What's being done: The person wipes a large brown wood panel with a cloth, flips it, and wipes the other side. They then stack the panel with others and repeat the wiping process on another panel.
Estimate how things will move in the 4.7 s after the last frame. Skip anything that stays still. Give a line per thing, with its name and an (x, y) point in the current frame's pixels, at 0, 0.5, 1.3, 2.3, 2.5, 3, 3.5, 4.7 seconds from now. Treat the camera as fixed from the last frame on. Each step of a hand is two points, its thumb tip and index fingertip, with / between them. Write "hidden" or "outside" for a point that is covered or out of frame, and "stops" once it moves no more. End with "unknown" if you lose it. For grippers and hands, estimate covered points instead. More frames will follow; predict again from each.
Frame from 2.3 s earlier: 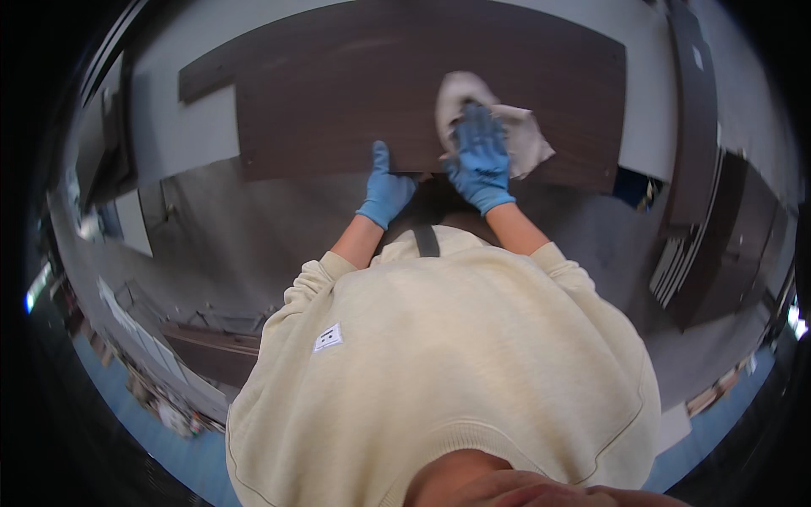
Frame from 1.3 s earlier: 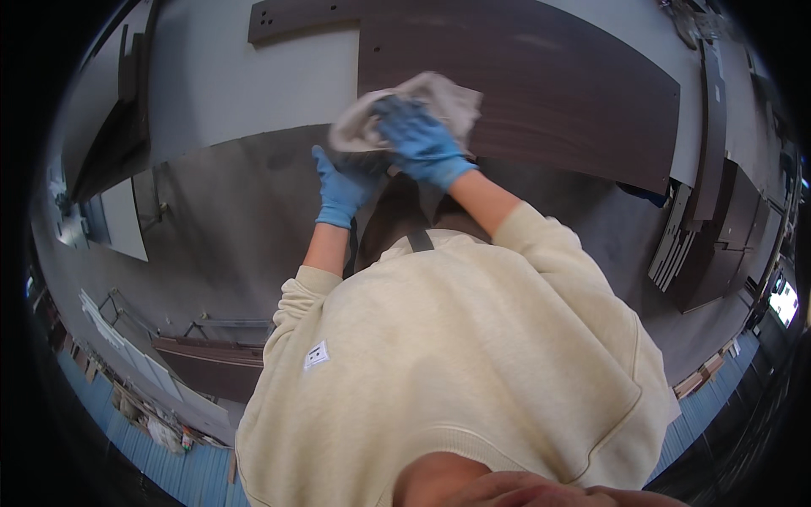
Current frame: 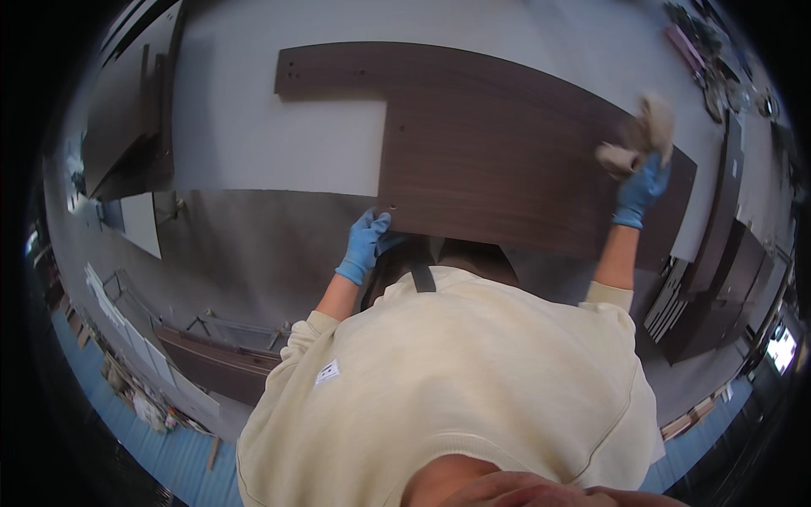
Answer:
large notched brown wood panel: (507, 155) (518, 151) (514, 148) (516, 171) (524, 168) (535, 158) (549, 168) (554, 172)
beige wiping cloth: (640, 139) (448, 59) (230, 81) (637, 123) (690, 201) (701, 240) (645, 301) (666, 287)
left hand: (386, 213)/(391, 204) (395, 215)/(400, 204) (387, 225)/(389, 211) (365, 217)/(369, 203) (357, 216)/(366, 205) (361, 214)/(382, 206) (458, 218)/(464, 213) (466, 215)/(473, 204)
right hand: (646, 154)/(646, 140) (399, 70)/(413, 36) (244, 57)/(235, 57) (609, 119)/(621, 98) (683, 206)/(688, 206) (704, 247)/(709, 240) (662, 293)/(658, 285) (676, 295)/(678, 285)

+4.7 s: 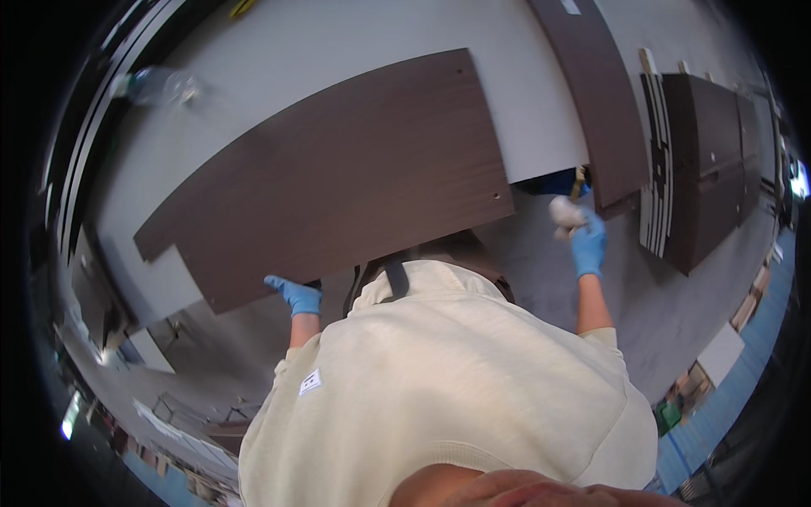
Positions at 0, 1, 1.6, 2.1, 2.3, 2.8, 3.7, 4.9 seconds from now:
large notched brown wood panel: (348, 180) (259, 209) (271, 190) (453, 314) (569, 346) (656, 321) (698, 273) (747, 148)
beige wiping cloth: (566, 215) (546, 86) (546, 86) (546, 86) (546, 86) (546, 86) (546, 86) hidden
left hand: (266, 275)/(288, 255) (139, 261)/(161, 228) (222, 205)/(243, 171) (287, 230)/(340, 189) (398, 265)/(449, 223) (608, 265)/(611, 262) (684, 239)/(680, 245) (730, 114)/(730, 118)
right hand: (583, 219)/(581, 205) (308, 151)/(335, 102) (173, 285)/(221, 231) (522, 494)/(588, 471) (633, 431)/(640, 426) (667, 380)/(659, 386) (711, 321)/(704, 326) (760, 189)/(755, 195)

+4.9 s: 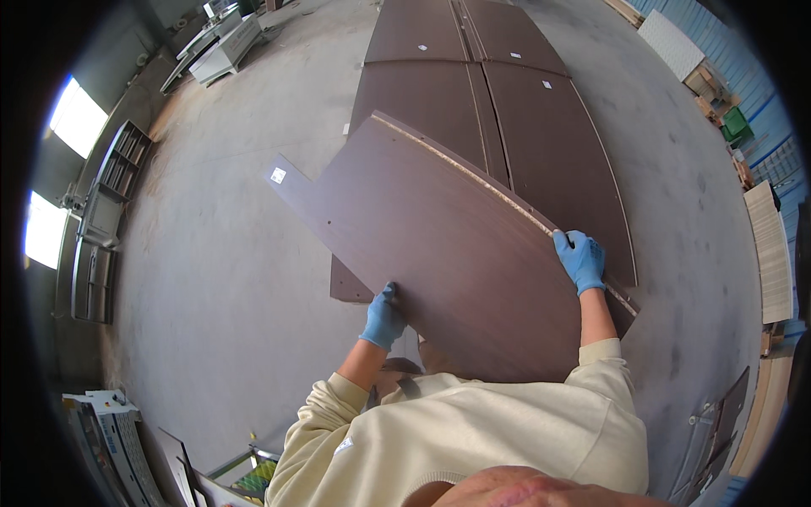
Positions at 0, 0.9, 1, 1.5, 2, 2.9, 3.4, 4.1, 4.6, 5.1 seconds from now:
large notched brown wood panel: (463, 253) (403, 205) (398, 206) (390, 180) (390, 177) (413, 172) (409, 186) (409, 197) (412, 190) (412, 190)
left hand: (390, 287)/(399, 285) (358, 197)/(365, 201) (356, 194)/(363, 198) (353, 168)/(357, 173) (358, 164)/(363, 168) (375, 177)/(370, 184) (367, 174)/(366, 178) (360, 146)/(357, 152) (373, 148)/(379, 154) (372, 147)/(377, 154)
right hand: (560, 238)/(567, 252) (483, 219)/(490, 239) (478, 220)/(484, 241) (444, 210)/(446, 231) (441, 210)/(444, 229) (465, 202)/(468, 210) (421, 282)/(426, 304) (420, 286)/(419, 295) stops

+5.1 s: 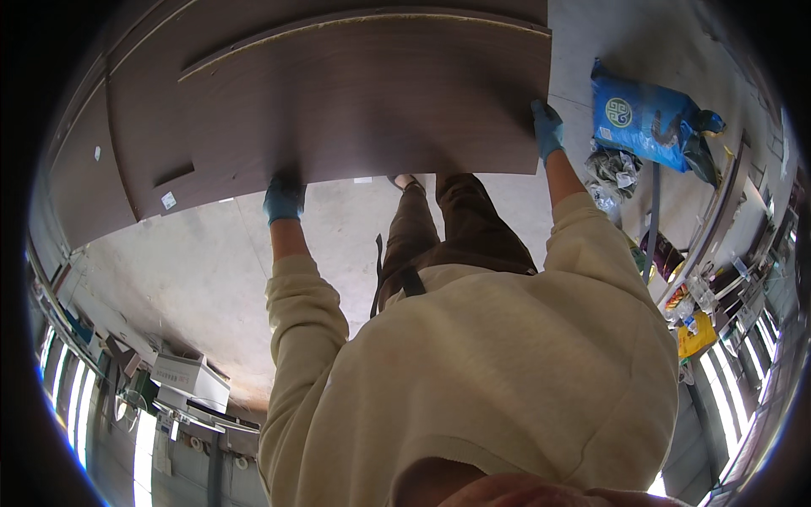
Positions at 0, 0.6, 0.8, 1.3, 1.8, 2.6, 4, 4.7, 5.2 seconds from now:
left hand: (273, 176)/(281, 164) (270, 177)/(279, 163) (269, 175)/(279, 162) (267, 177)/(277, 164) (277, 175)/(283, 164) (282, 174)/(285, 166) (353, 137)/(311, 129) (335, 140)/(302, 117) (205, 277)/(200, 283)
right hand: (532, 100)/(534, 104) (530, 105)/(531, 103) (531, 105)/(531, 103) (532, 106)/(532, 102) (534, 105)/(533, 103) (373, 22)/outside (451, 114)/(462, 85) (328, 121)/(333, 90) (313, 124)/(312, 98)

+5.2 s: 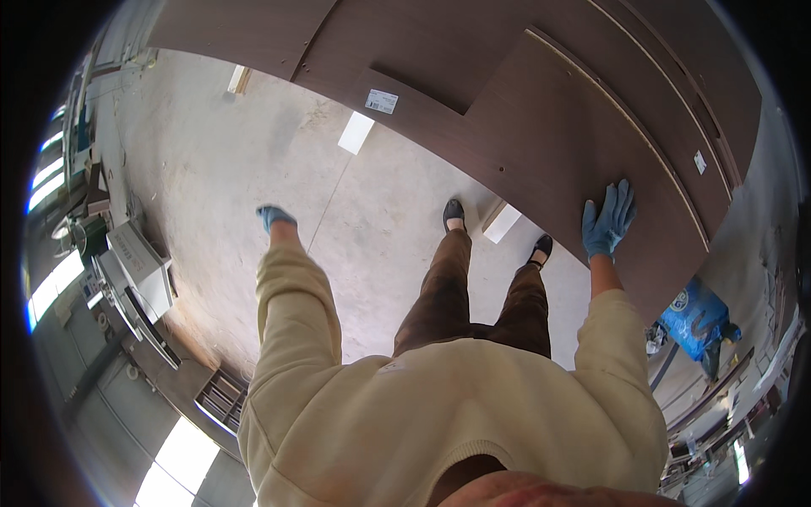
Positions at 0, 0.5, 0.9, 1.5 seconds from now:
left hand: (288, 208)/(273, 208) (492, 173)/(481, 133) (591, 240)/(582, 204) (660, 258)/(655, 225)
right hand: (591, 199)/(612, 184) (568, 235)/(593, 215) (631, 353)/(628, 359) (595, 365)/(591, 361)

